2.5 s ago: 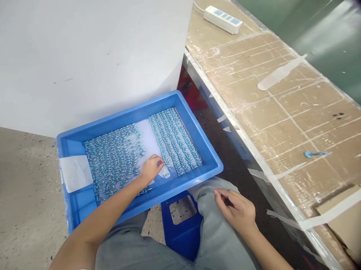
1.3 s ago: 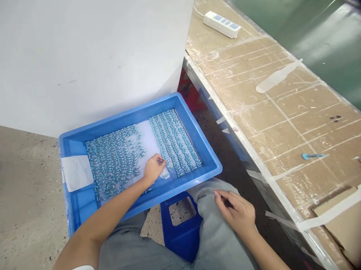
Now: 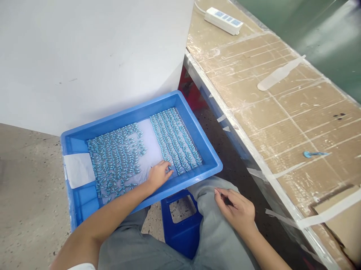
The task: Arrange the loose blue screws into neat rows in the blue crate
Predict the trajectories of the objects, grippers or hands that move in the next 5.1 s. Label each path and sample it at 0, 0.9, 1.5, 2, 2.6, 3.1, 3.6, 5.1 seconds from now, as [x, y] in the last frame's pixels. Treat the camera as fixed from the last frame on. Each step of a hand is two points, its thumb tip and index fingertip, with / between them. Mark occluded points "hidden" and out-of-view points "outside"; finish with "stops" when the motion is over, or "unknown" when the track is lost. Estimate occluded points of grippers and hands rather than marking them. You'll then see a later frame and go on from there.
small blue screw: [171, 168] [170, 166] [164, 174] [168, 173] [169, 174] [170, 171] [171, 169] hidden
left hand: [171, 171]/[171, 168] [170, 170]/[171, 164] [160, 176]/[163, 173] [165, 176]/[167, 178] [167, 179]/[168, 180] [169, 174]/[169, 176] [170, 175]/[170, 176] [147, 189]/[149, 189]

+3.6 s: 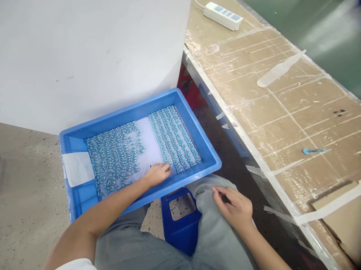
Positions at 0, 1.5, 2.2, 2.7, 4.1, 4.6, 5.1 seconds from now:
small blue screw: hidden [149, 184] [172, 168] [173, 168] [169, 163] [171, 164] [173, 169]
left hand: [169, 173]/[169, 174] [146, 187]/[148, 187] [168, 175]/[168, 175] [170, 174]/[169, 175] [168, 165]/[168, 164] [170, 165]/[170, 165] [170, 174]/[172, 171]

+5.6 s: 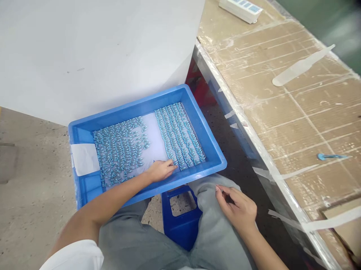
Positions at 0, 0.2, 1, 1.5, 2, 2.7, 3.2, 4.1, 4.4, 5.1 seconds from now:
small blue screw: hidden hidden [146, 181] [164, 173] [173, 172] [175, 170] [175, 169] [173, 164] hidden hidden
left hand: [172, 170]/[174, 168] [155, 166]/[159, 163] [146, 184]/[145, 182] [161, 176]/[162, 175] [173, 174]/[171, 173] [177, 173]/[173, 173] [177, 170]/[173, 171] [173, 164]/[171, 170] [166, 150]/[166, 150] [167, 152]/[164, 150]
right hand: [218, 190]/[217, 187] [219, 190]/[217, 187] [207, 192]/[207, 190] [208, 192]/[207, 190] [210, 192]/[209, 190] stops

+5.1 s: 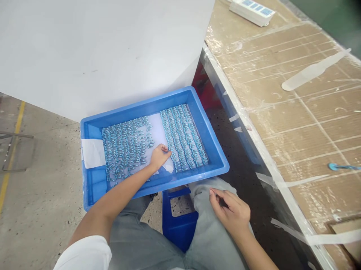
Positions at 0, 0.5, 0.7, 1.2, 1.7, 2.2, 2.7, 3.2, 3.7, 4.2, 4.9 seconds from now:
left hand: [170, 152]/[167, 150] [171, 153]/[168, 150] [171, 153]/[168, 150] [166, 154]/[172, 153] [169, 155]/[172, 157] [170, 155]/[174, 158] [169, 155]/[173, 157] [169, 151]/[166, 151] [171, 150]/[169, 151] stops

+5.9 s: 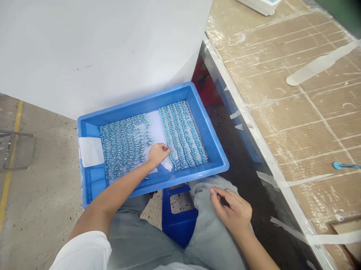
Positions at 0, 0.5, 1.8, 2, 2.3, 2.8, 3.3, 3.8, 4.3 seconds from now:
left hand: [169, 149]/[168, 150] [169, 151]/[168, 154] [174, 169]/[175, 169] [174, 169]/[174, 169] [175, 169]/[175, 170] [174, 169]/[172, 170] [173, 168]/[174, 170] [168, 152]/[169, 151] [166, 153]/[169, 153]

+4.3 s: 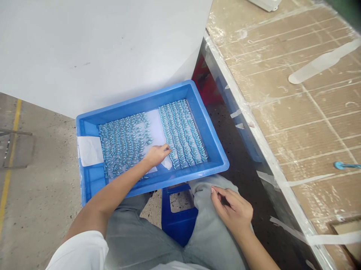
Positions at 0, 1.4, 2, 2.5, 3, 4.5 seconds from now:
left hand: [166, 152]/[169, 153] outside [181, 167]/[172, 166] [176, 168]/[171, 164] [174, 159]/[170, 163] [165, 156]/[165, 157]
right hand: [214, 192]/[213, 189] outside [203, 200]/[205, 192] [205, 203]/[205, 196] stops

